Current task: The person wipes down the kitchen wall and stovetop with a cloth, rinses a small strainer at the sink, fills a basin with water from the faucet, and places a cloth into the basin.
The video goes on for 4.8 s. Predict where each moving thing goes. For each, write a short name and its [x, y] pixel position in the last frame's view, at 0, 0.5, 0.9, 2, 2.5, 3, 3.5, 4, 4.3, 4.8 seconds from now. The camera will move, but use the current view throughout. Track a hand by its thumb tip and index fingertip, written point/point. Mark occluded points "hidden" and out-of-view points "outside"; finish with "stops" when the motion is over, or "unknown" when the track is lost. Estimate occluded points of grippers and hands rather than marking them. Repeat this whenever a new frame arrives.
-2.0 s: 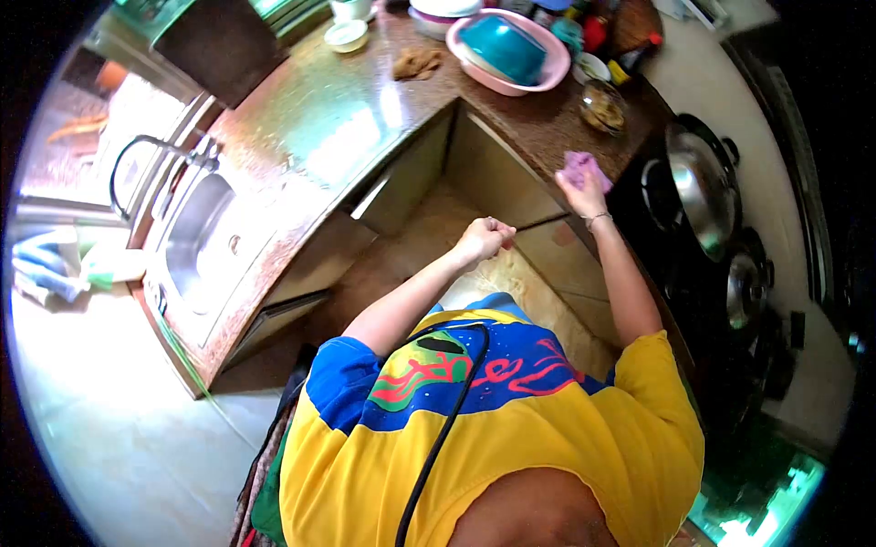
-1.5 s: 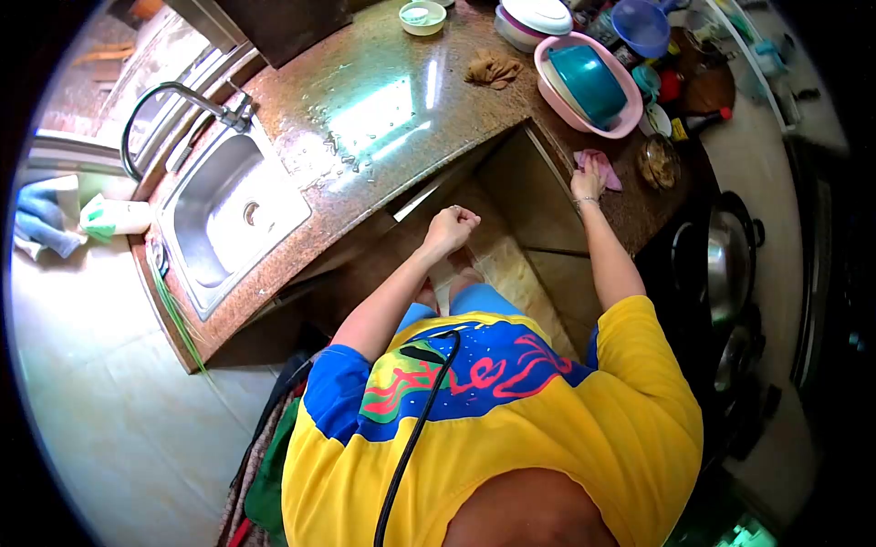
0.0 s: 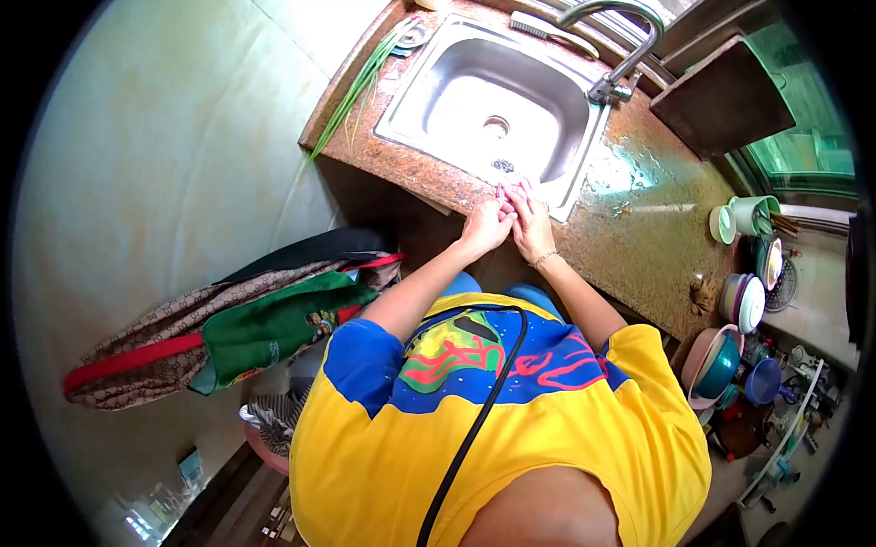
pink cloth: [513, 193] [533, 222] [462, 184] [380, 133] [496, 202] [658, 214] [535, 146] [603, 183] [628, 239] [653, 259]
left hand: [513, 217]/[508, 214] [520, 223]/[515, 220] [477, 209]/[458, 193] [345, 119]/[347, 114] [386, 125]/[386, 116] [506, 169]/[506, 162] [540, 153]/[552, 129] [610, 143]/[609, 152] [623, 201]/[619, 207] [634, 269]/[652, 267]
right hand: [516, 217]/[510, 193] [551, 256]/[534, 240] [480, 214]/[464, 197] [387, 157]/[377, 135] [514, 226]/[504, 206] [659, 223]/[664, 214] [552, 155]/[549, 143] [634, 201]/[626, 189] [675, 273]/[673, 265] [662, 266]/[679, 281]

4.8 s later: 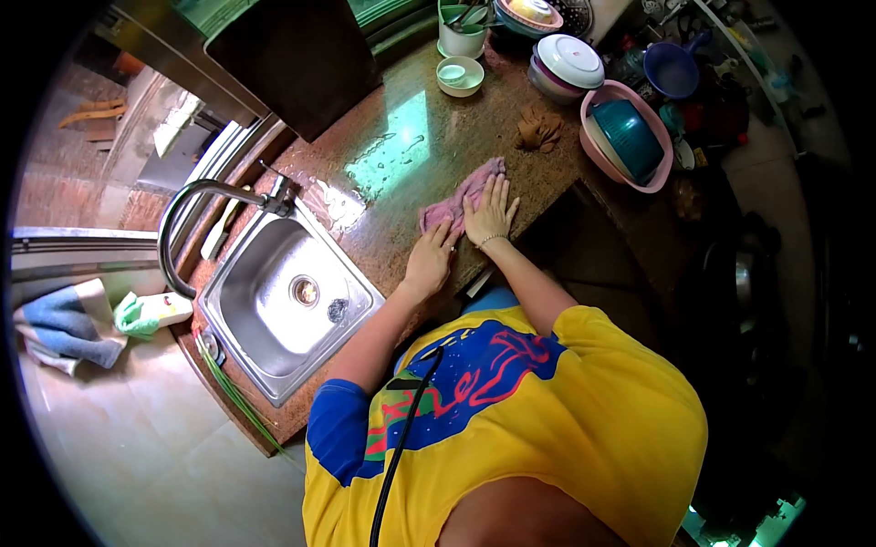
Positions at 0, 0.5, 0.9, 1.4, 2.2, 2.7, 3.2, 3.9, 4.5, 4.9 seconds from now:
pink cloth: [461, 198] [422, 143] [324, 186] [302, 240] [334, 281] [334, 281] [334, 281] [334, 281] hidden hidden
small metal sink strainer: [304, 290] [304, 290] [304, 290] [304, 290] [301, 293] [297, 298] [280, 316] [370, 463] [483, 479] [480, 444]
left hand: [450, 251]/[457, 226] [438, 186]/[432, 178] [359, 214]/[354, 206] [328, 278]/[323, 271] [295, 312]/[298, 309] [286, 315]/[286, 315] [279, 320]/[279, 323] [370, 458]/[370, 459] [485, 474]/[485, 472] [486, 445]/[485, 443]
right hand: [467, 200]/[495, 177] [422, 139]/[430, 112] [324, 180]/[315, 155] [302, 247]/[288, 233] [303, 292]/[303, 298] [292, 295]/[290, 300] [284, 308]/[284, 308] [374, 443]/[371, 454] [481, 469]/[481, 474] [476, 442]/[475, 441]

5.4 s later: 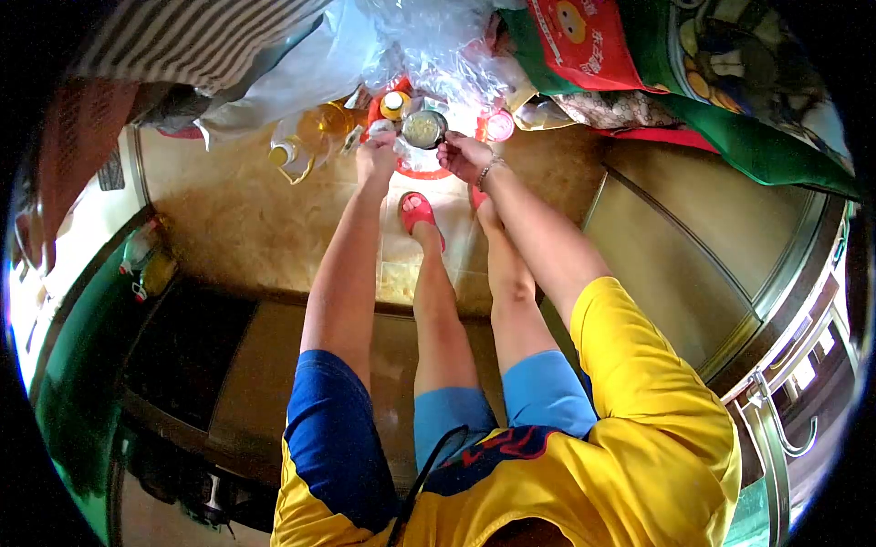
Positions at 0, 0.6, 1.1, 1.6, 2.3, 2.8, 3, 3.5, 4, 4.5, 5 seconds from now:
left hand: [390, 142]/[392, 134] [385, 122]/[383, 101] [380, 128]/[386, 98] [382, 122]/[395, 103] [384, 131]/[398, 116] [385, 127]/[397, 118] [386, 131]/[399, 118] stops

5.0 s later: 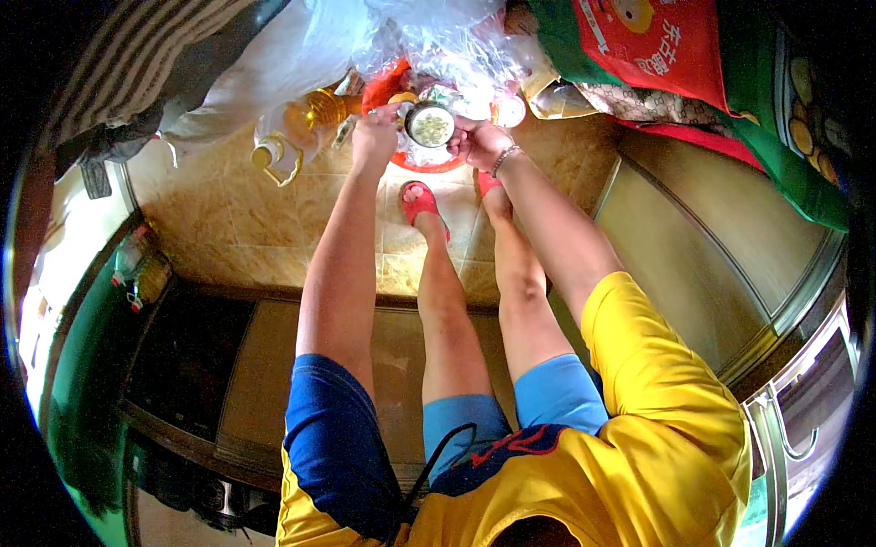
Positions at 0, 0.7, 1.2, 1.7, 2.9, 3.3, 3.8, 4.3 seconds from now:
small metal sink strainer: [430, 126] [431, 135] [431, 123] [421, 115] [423, 112] [437, 109] [434, 117] [441, 110]
left hand: [384, 127]/[396, 108] [400, 135]/[405, 135] [400, 134]/[403, 130] [383, 109]/[391, 105] [382, 106]/[393, 98] [378, 107]/[394, 102] [403, 117]/[396, 100] [389, 110]/[392, 105]
right hand: [454, 116]/[452, 124] [452, 118]/[450, 122] [457, 123]/[460, 128] [447, 112]/[453, 118] [449, 112]/[452, 115] [454, 106]/[457, 111] [458, 109]/[451, 113] [466, 106]/[471, 116]

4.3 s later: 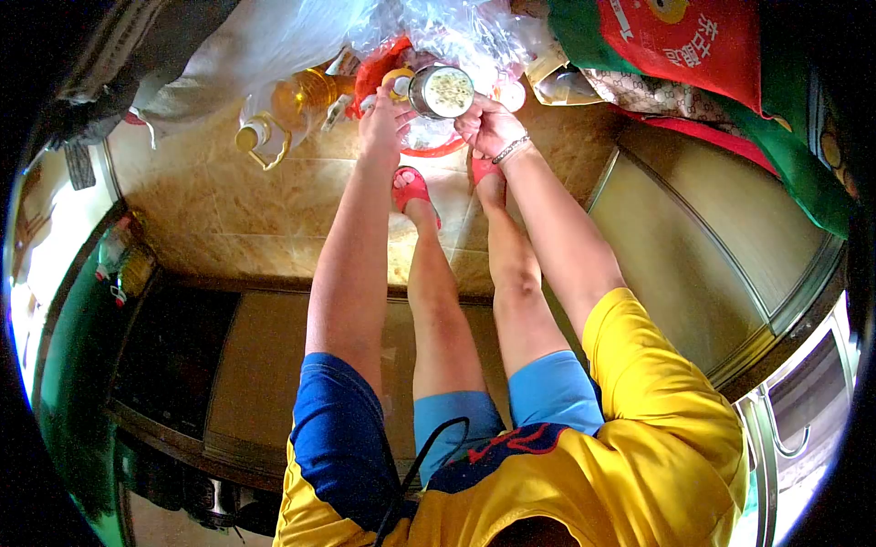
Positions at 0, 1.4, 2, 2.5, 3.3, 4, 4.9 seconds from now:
small metal sink strainer: [442, 90] [434, 99] [438, 90] [437, 83] [437, 84] [438, 94] [435, 111]
left hand: [386, 89]/[388, 84] [406, 110]/[407, 105] [419, 109]/[417, 106] [399, 116]/[394, 92] [395, 115]/[396, 88] [393, 119]/[400, 90] [401, 104]/[410, 100]
right hand: [470, 87]/[475, 97] [463, 98]/[450, 98] [463, 102]/[453, 102] [466, 90]/[458, 87] [467, 84]/[460, 84] [462, 86]/[459, 91] [460, 105]/[455, 107]

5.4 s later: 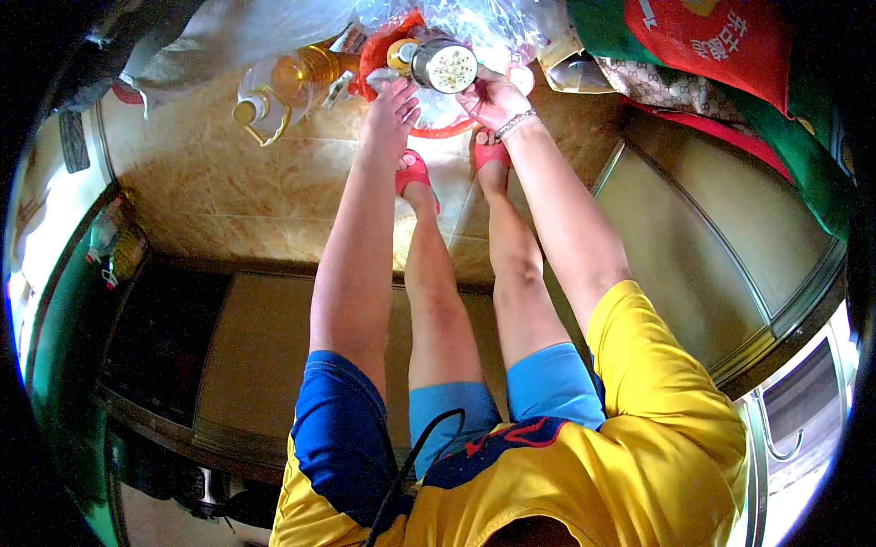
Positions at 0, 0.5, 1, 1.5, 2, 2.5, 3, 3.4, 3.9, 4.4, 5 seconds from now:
small metal sink strainer: [445, 66] [441, 123] [680, 372] [774, 442] [770, 416] [779, 375] [787, 359] [787, 362] [789, 366] [788, 368] [785, 396]
chrome faucet handle: hidden hidden hidden [748, 399] [748, 399] [748, 399] [748, 400] [749, 403] [749, 404] [751, 408] [749, 424]
left hand: [387, 82]/[405, 82] [394, 112]/[414, 105] [657, 316]/[681, 295] [788, 410]/[783, 406] [787, 400]/[782, 395] [789, 370]/[784, 368] [797, 353]/[792, 352] [796, 357]/[791, 358] [796, 364]/[792, 362] [794, 366]/[790, 364] [793, 385]/[789, 381]
right hand: [469, 62]/[466, 65] [459, 164]/[456, 154] [649, 436]/[669, 439] [756, 481]/[758, 477] [763, 431]/[765, 426] [739, 395]/[735, 392] [750, 401]/[742, 396] [749, 400]/[742, 396] [748, 398]/[741, 394] [748, 401]/[741, 396] [791, 395]/[787, 394]

